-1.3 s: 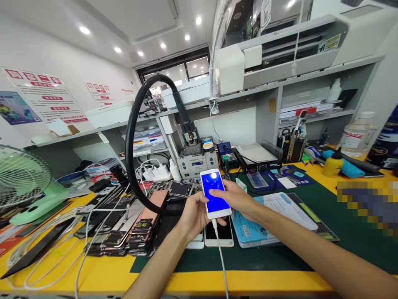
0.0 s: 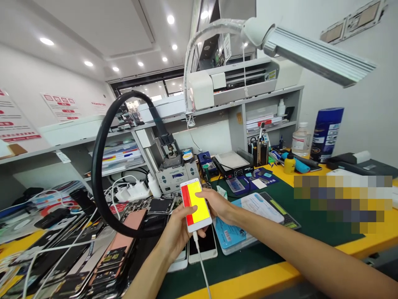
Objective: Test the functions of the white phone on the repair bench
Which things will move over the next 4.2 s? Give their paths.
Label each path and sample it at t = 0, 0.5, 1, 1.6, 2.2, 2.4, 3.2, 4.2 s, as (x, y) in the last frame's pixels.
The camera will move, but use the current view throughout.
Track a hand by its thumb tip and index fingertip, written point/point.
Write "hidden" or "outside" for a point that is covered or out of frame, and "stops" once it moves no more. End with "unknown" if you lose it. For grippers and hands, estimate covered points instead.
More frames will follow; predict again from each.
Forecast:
left hand: (198, 208)/(199, 200) (191, 211)/(199, 198) (201, 211)/(199, 199) (189, 210)/(197, 196) (200, 207)/(200, 201) (201, 208)/(200, 201) (190, 208)/(199, 196) (189, 211)/(198, 195)

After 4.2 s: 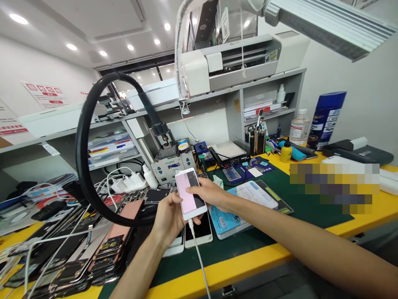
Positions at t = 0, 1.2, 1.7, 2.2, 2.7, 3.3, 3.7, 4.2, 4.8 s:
left hand: (184, 199)/(193, 184) (195, 196)/(194, 192) (189, 202)/(194, 188) (185, 191)/(194, 185) (180, 185)/(194, 183) (178, 185)/(194, 185) (179, 185)/(195, 184) (185, 192)/(192, 187) (187, 202)/(190, 192)
right hand: (186, 189)/(186, 188) (191, 182)/(187, 187) (191, 184)/(185, 186) (190, 182)/(186, 187) (192, 200)/(184, 188) (197, 208)/(182, 189) (193, 199)/(185, 189) (192, 193)/(188, 189) (187, 196)/(186, 190)

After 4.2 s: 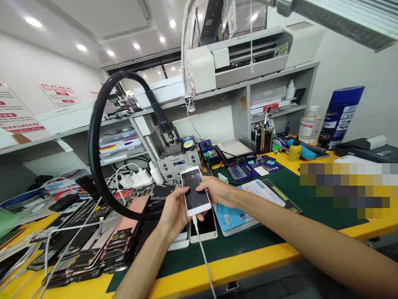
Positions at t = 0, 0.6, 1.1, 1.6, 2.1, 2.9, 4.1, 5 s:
left hand: (190, 188)/(197, 184) (193, 198)/(196, 189) (192, 194)/(197, 185) (198, 197)/(198, 190) (195, 195)/(198, 189) (201, 195)/(199, 189) (199, 195)/(199, 189) (194, 196)/(198, 186)

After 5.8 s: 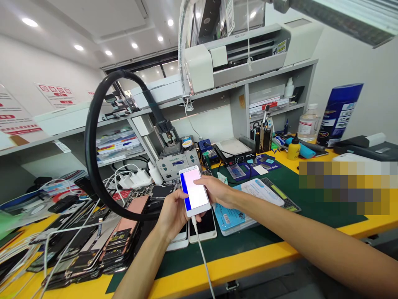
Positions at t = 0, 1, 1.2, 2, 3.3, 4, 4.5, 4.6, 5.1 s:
left hand: (190, 196)/(198, 183) (193, 194)/(197, 187) (189, 194)/(197, 183) (198, 194)/(199, 189) (192, 194)/(198, 184) (193, 201)/(198, 184) (185, 198)/(197, 182) (184, 194)/(197, 180) (178, 180)/(200, 181)

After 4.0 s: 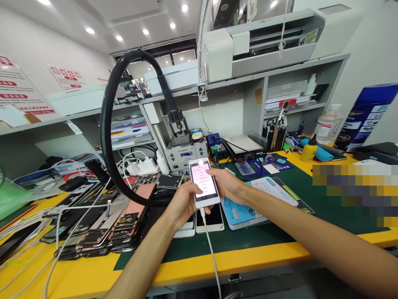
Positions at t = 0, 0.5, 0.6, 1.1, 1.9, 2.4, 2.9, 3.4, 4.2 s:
left hand: (203, 192)/(207, 176) (195, 188)/(207, 174) (194, 184)/(207, 172) (189, 170)/(211, 173) stops
right hand: (206, 172)/(197, 179) (205, 173)/(197, 176) (204, 175)/(197, 174) (206, 177)/(196, 173) (204, 174)/(198, 175) (205, 177)/(197, 174) (205, 177)/(197, 175) (205, 180)/(196, 174) (201, 188)/(195, 178)

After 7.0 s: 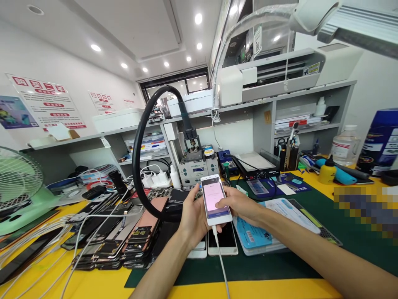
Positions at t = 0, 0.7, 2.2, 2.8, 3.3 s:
right hand: (216, 206)/(210, 194) (216, 205)/(210, 194) (217, 197)/(211, 193) (217, 195)/(212, 195) (217, 189)/(211, 194)

